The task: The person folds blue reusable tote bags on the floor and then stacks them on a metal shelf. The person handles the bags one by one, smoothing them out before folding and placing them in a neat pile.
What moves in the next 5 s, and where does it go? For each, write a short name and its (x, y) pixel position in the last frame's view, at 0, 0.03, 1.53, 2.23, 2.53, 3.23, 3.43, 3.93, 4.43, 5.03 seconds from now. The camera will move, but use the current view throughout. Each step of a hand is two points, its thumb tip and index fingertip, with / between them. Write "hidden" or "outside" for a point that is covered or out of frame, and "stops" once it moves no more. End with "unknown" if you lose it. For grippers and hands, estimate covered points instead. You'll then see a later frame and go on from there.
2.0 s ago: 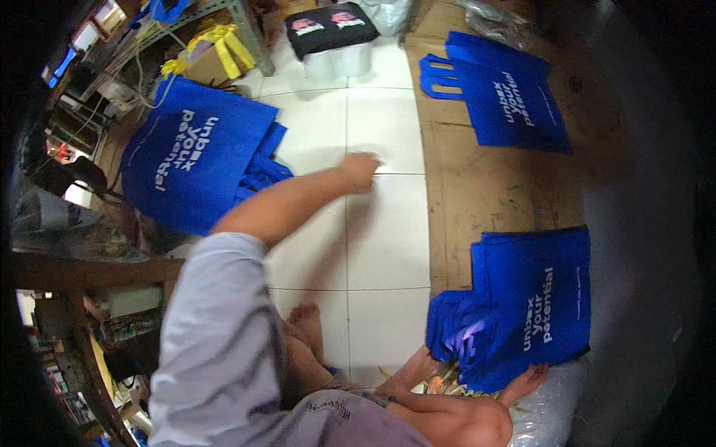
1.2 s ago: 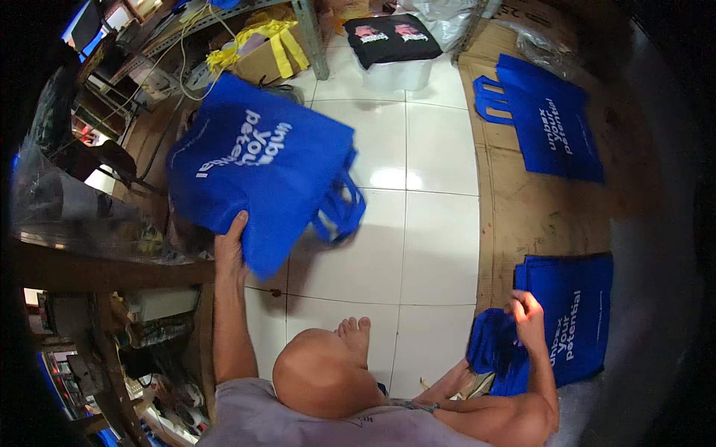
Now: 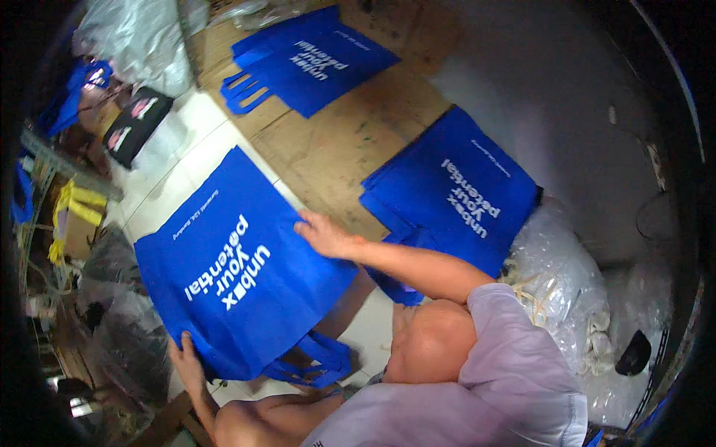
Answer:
bunch of blue printed tote bags: (241, 268) (245, 263) (420, 214) (420, 214) (420, 214) (420, 214) (420, 214) hidden hidden hidden
bunch of blue printed tote bags: (313, 64) (313, 64) (313, 64) (313, 64) (300, 65) (314, 89) (377, 132) (438, 212) (444, 206) (441, 205)
thick stack of blue tote bags: (453, 199) (453, 199) (453, 199) (453, 199) (453, 199) (453, 199) (453, 199) (453, 199) (436, 227) (435, 223)
left hand: (184, 333)/(184, 326) (176, 322)/(177, 314) (231, 206)/(231, 202) (254, 199)/(237, 186) (256, 201)/(240, 189) (254, 199)/(238, 188) (251, 197)/(236, 185) (359, 204)/(345, 207) (377, 220)/(365, 194) (379, 193)/(373, 180)
right hand: (297, 225)/(296, 217) (305, 215)/(305, 208) (483, 260)/(489, 264) (337, 107)/(337, 112) (322, 89)/(328, 93) (371, 88)/(380, 92) (463, 118)/(465, 124) (493, 267)/(488, 266) (497, 255)/(499, 254) (490, 257)/(495, 253)

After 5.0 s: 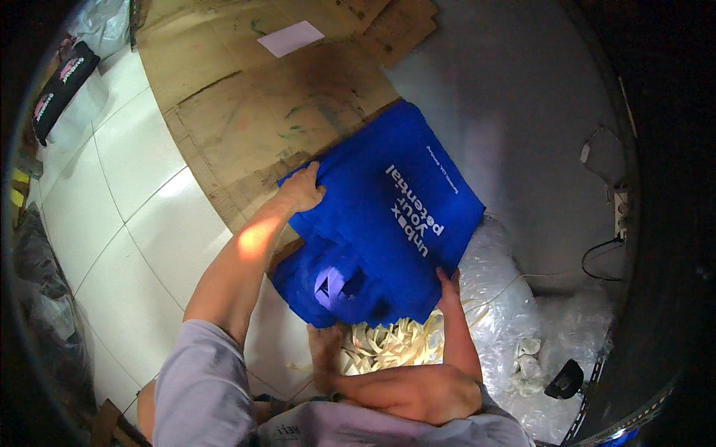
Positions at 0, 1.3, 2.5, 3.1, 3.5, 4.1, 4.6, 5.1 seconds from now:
thick stack of blue tote bags: (383, 221) (383, 217) (388, 216) (402, 228) (411, 187) (392, 177) (384, 211) (388, 213)
left hand: (320, 188)/(315, 170) (326, 180)/(330, 160) (347, 196)/(337, 170) (417, 248)/(421, 236) (445, 230)/(445, 192) (440, 274)/(453, 239) (335, 243)/(311, 224) (334, 255)/(326, 237)
right hand: (440, 268)/(445, 261) (446, 258)/(448, 258) (437, 244)/(451, 239) (408, 199)/(452, 181) (446, 135)/(465, 118) (460, 241)/(459, 235) (432, 256)/(437, 251) (434, 259)/(438, 252)

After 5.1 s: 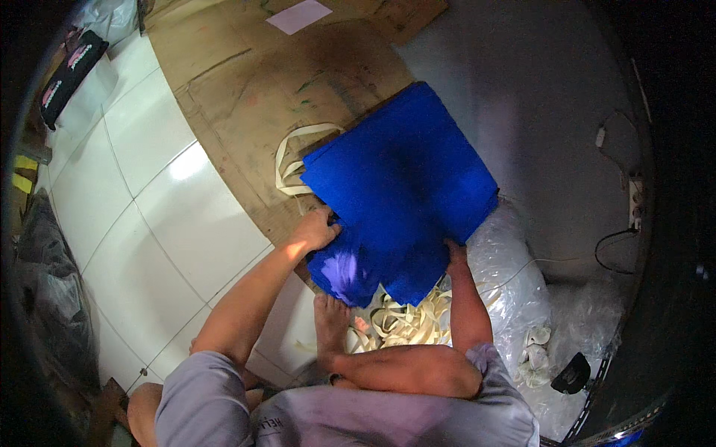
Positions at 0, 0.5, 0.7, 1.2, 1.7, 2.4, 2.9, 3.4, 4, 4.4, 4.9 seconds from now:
thick stack of blue tote bags: (399, 188) (397, 188) (397, 188) (402, 184) (402, 182) (404, 183) (410, 189) (357, 100) stops
left hand: (344, 229)/(337, 211) (335, 221)/(335, 238) (331, 221)/(340, 236) (353, 187)/(320, 183) (315, 184)/(310, 142) (326, 174)/(348, 142) (316, 175)/(336, 139) (124, 210)/(120, 195) (96, 264)/(101, 263) (44, 242)/(49, 237) unknown
right hand: (446, 239)/(450, 232) (443, 235)/(450, 232) (443, 235)/(458, 235) (436, 240)/(465, 237) (379, 282)/(400, 248) (412, 276)/(432, 267) (429, 261)/(453, 255) (286, 174)/(290, 148) (264, 115)/(271, 92) (145, 51)/(149, 54) unknown

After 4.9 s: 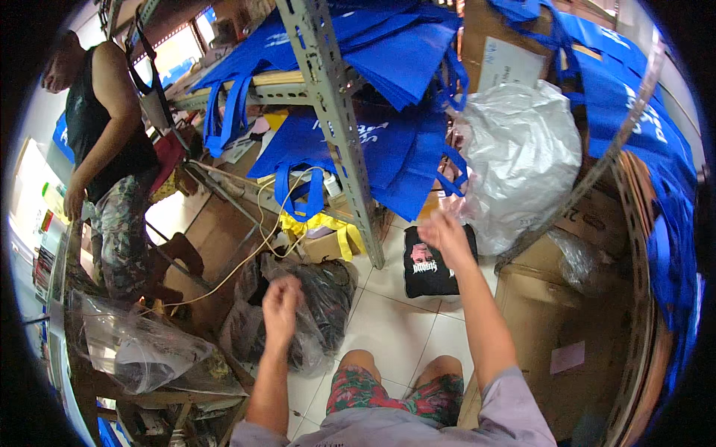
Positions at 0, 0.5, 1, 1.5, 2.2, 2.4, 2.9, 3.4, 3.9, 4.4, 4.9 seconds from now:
bunch of blue printed tote bags: (364, 151) (370, 158) (380, 169) (408, 165) (504, 280) (501, 295) (509, 338) (528, 327) (536, 349) (559, 340) (559, 340)
bunch of blue printed tote bags: hidden hidden hidden hidden (395, 165) (395, 165) (376, 141) (478, 196) (518, 340) (502, 352) (567, 330)
left hand: (291, 289)/(294, 287) (287, 182)/(277, 174) (276, 146)/(275, 129) (337, 113)/(336, 102) (320, 179)/(326, 173) (367, 256)/(373, 254) (393, 183)/(390, 180) (467, 218)/(464, 210) (442, 326)/(439, 294) (435, 330)/(436, 309) (499, 331)/(513, 318)
right hand: (433, 214)/(428, 216) (399, 149)/(399, 157) (398, 114)/(400, 110) (469, 157)/(479, 148) (593, 309)/(596, 294) (564, 333)/(563, 329) (544, 371)/(543, 369) (574, 355)/(574, 351) (521, 406)/(521, 406) (513, 372)/(495, 378) (495, 374)/(494, 370)

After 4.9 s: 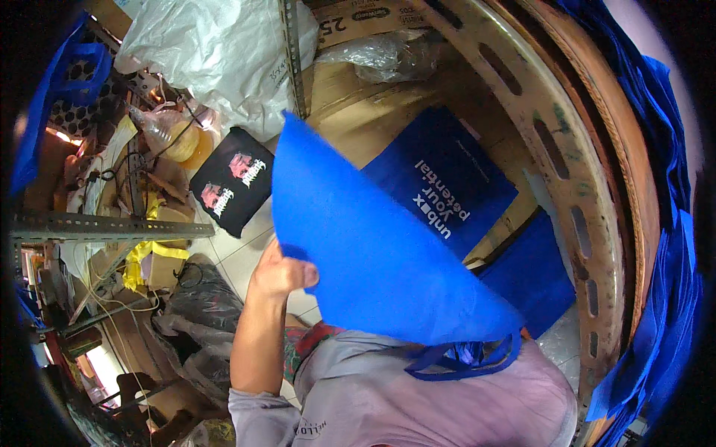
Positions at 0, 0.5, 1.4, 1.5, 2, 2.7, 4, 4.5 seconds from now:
bunch of blue printed tote bags: (375, 251) (419, 171) (413, 187) (413, 187) (375, 188) stops
left hand: (309, 265)/(323, 224) (338, 162)/(342, 164) (356, 204)/(354, 200) (353, 207)/(349, 202) (347, 216)/(341, 207) (185, 252)/(186, 241) unknown
right hand: (404, 249)/(402, 241) (514, 208)/(526, 203) (509, 237)/(508, 238) (509, 235)/(508, 236) (473, 189)/(476, 187) unknown

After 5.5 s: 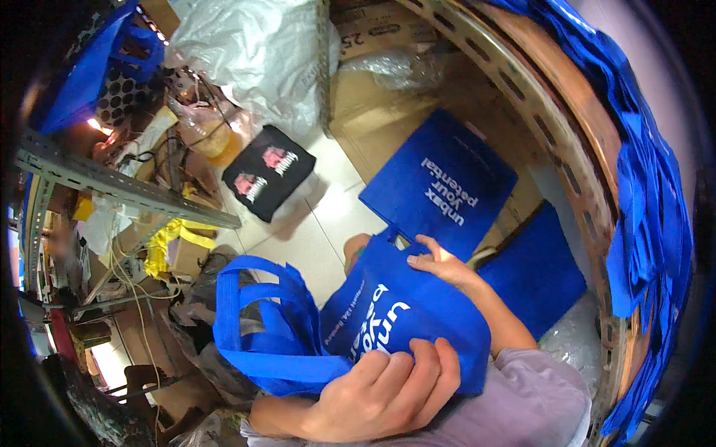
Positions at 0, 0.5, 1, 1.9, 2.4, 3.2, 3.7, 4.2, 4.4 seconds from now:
bunch of blue printed tote bags: (386, 318) (430, 246) (445, 185) stops
bunch of blue printed tote bags: (84, 78) (84, 78) (84, 78) (84, 78) (84, 78) (115, 73) (204, 175) (310, 244) (327, 244)
left hand: (431, 364)/(445, 347) (459, 315)/(476, 296) (411, 298)/(416, 288) (346, 300)/(346, 293) (315, 274)/(312, 266) (59, 160)/(80, 131) (103, 151)/(105, 131) (210, 219)/(239, 189) (247, 196)/(253, 158)
right hand: (405, 262)/(409, 238) (494, 185)/(492, 171) (503, 212)/(499, 208) (492, 196)/(494, 198) (198, 79)/(193, 92) (95, 123)/(98, 101) (394, 289)/(338, 292) (368, 261)/(358, 265) (415, 221)/(412, 210)

